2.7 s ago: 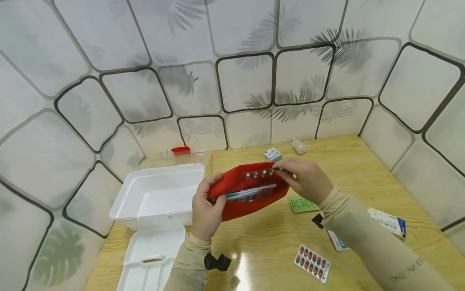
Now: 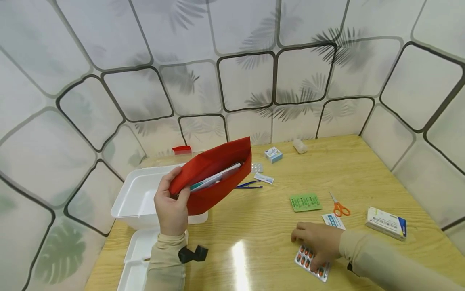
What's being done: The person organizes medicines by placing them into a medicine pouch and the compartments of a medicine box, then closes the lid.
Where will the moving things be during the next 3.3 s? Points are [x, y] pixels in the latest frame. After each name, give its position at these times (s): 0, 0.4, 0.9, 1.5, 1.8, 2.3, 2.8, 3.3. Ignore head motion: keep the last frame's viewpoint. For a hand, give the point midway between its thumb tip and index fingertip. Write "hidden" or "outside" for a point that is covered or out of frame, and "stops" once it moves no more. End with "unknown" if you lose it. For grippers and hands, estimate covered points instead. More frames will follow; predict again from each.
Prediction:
red fabric pouch: [213, 175] [215, 177] [223, 179] [233, 185] [238, 187] [246, 192] [250, 195] [253, 199]
blister pack of orange capsules: [312, 264] [295, 244] [282, 224] [286, 223] [296, 175] [269, 189] [269, 195] hidden
left hand: [184, 175] [187, 176] [196, 178] [207, 182] [213, 184] [222, 188] [230, 192] [232, 193]
right hand: [298, 255] [286, 240] [279, 217] [281, 216] [296, 176] [275, 185] [278, 195] [278, 203]

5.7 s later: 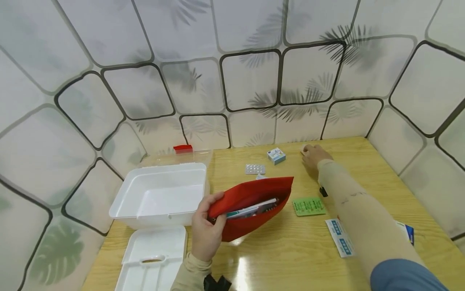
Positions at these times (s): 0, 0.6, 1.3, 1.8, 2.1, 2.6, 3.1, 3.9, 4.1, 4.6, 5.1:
red fabric pouch: [251, 207] [248, 202] [250, 199] [250, 200] [250, 200] [250, 205] [247, 204] [227, 194] [222, 191] stops
white bandage roll: [304, 150] [313, 162] [314, 145] [287, 182] [282, 191] [275, 207] [269, 209] [250, 196] [246, 192] [241, 185] [243, 189]
orange-handled scissors: hidden [344, 214] [344, 214] [344, 214] [344, 214] [344, 214] [344, 214] [344, 214] [344, 214] [343, 212] [339, 204]
left hand: [225, 202] [223, 198] [224, 193] [225, 193] [227, 193] [228, 194] [223, 194] [197, 188] [191, 188] [189, 186] [192, 188]
right hand: [303, 156] [317, 166] [317, 140] [284, 178] [277, 193] [273, 211] [269, 212] [319, 189] [336, 196] [342, 211] [339, 205]

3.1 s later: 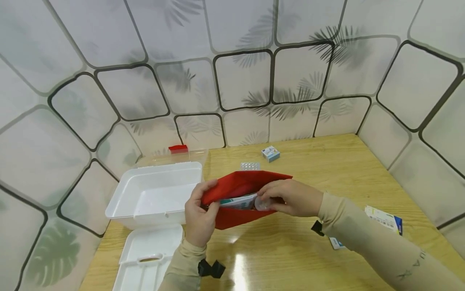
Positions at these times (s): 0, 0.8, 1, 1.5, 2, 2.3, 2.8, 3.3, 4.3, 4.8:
red fabric pouch: [242, 199] [223, 190] [217, 187] [214, 184] [216, 186] [224, 190] [237, 196] [246, 204] [242, 212] [217, 190]
white bandage roll: [263, 203] [245, 190] [240, 188] [236, 181] [238, 184] [245, 188] [260, 195] [270, 205] [265, 215] [240, 189]
orange-handled scissors: [335, 206] [335, 206] [335, 206] [335, 206] [331, 198] [330, 178] [304, 167] [262, 192] hidden hidden
left hand: [218, 190] [193, 185] [187, 185] [185, 183] [188, 185] [196, 186] [212, 188] [224, 197] [219, 203] [187, 187]
right hand: [264, 206] [312, 184] [328, 191] [334, 205] [332, 199] [325, 173] [302, 168] [266, 191] [256, 205] [270, 167]

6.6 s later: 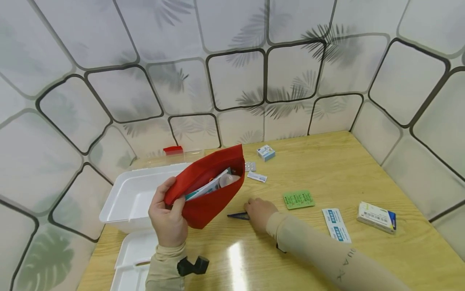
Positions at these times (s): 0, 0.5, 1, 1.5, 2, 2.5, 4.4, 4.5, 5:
red fabric pouch: [207, 185] [209, 186] [216, 190] [233, 201] [239, 209] [241, 213] [225, 198] [226, 199] [220, 197]
white bandage roll: [228, 180] [230, 182] [238, 188] [255, 201] [265, 212] [264, 223] [246, 198] [247, 198] [241, 196]
blue plastic tweezers: [239, 216] [250, 203] [273, 158] [255, 187] [249, 201] hidden [229, 192] [230, 192] [224, 189]
white and blue medicine carton: [377, 217] [377, 217] [377, 217] [377, 217] [377, 217] [377, 217] hidden [363, 210] [331, 182]
left hand: [179, 184] [180, 184] [189, 186] [209, 193] [220, 198] [222, 200] [201, 192] [201, 192] [192, 191]
right hand: [249, 213] [259, 207] [277, 166] [264, 185] [255, 201] [250, 213] unknown

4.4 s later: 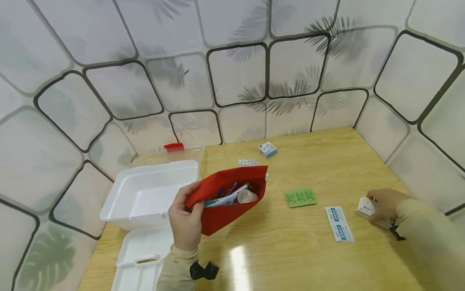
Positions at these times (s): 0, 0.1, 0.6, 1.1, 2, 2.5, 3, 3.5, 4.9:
red fabric pouch: [226, 197] [227, 198] [220, 196] [215, 193] [219, 194] [226, 198] [231, 208] [233, 214] [240, 224]
white bandage roll: [247, 196] [248, 197] [242, 195] [236, 190] [240, 191] [249, 197] hidden hidden hidden
blue plastic tweezers: [230, 191] [231, 191] [225, 188] [219, 183] [223, 185] [230, 190] hidden hidden hidden
white and blue medicine carton: hidden [367, 208] [335, 180] [336, 179] [302, 160] [259, 182] [239, 206] [247, 205] [244, 216]
left hand: [201, 191] [201, 191] [193, 190] [186, 187] [191, 187] [197, 190] [208, 196] [211, 199] [213, 195]

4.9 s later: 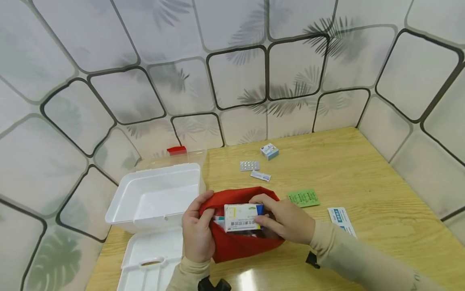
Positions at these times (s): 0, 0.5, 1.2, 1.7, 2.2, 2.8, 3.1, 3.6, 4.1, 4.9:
red fabric pouch: [241, 226] [239, 221] [241, 218] [241, 220] [241, 220] [241, 216] [244, 217] [244, 215] [248, 229] [247, 224]
white bandage roll: hidden hidden hidden hidden hidden hidden [271, 218] [272, 215] [268, 232] [272, 220]
white and blue medicine carton: [243, 217] [249, 207] [250, 198] [251, 197] [249, 206] [246, 227] [251, 229] [251, 228] [246, 242] [250, 233]
left hand: [213, 197] [211, 194] [203, 191] [207, 193] [209, 194] [213, 195] [215, 197] [215, 202] [227, 204] [211, 213]
right hand: [252, 212] [258, 200] [267, 190] [273, 191] [259, 193] [253, 219] [263, 197] [271, 190] [264, 206] [281, 206]

